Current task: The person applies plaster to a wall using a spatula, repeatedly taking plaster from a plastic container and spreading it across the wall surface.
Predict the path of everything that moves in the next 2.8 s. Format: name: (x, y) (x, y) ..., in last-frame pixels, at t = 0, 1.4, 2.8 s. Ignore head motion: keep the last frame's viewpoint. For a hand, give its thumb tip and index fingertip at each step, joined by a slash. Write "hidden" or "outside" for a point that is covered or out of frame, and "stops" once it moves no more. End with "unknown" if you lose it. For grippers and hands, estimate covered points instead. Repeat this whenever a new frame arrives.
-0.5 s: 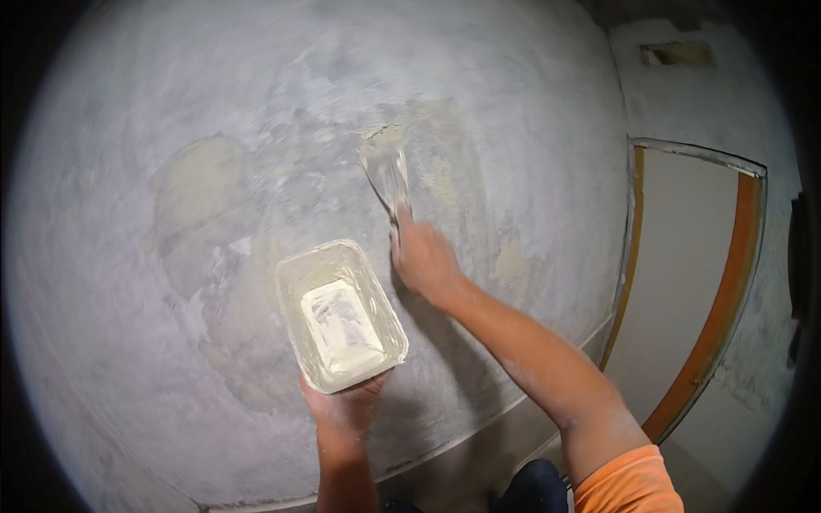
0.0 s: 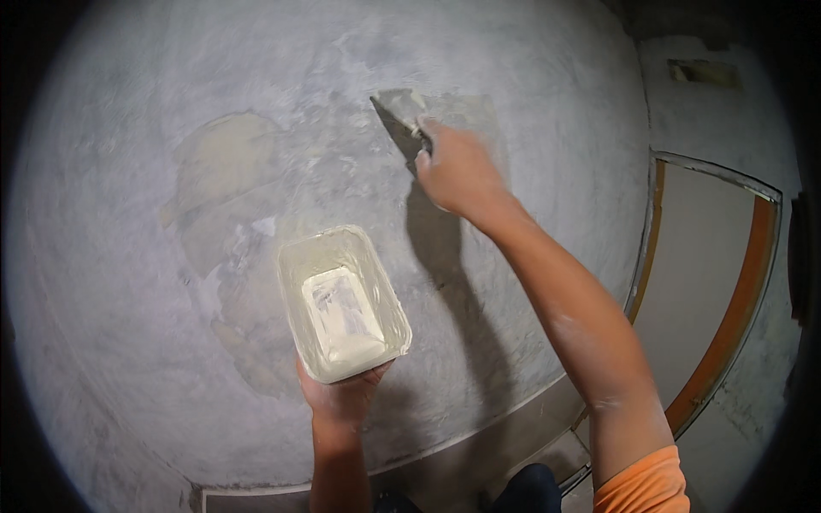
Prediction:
metal spatula: (409, 123) (433, 207) (441, 251)
right hand: (431, 161)/(429, 126) (438, 247)/(445, 222) (447, 294)/(455, 253)

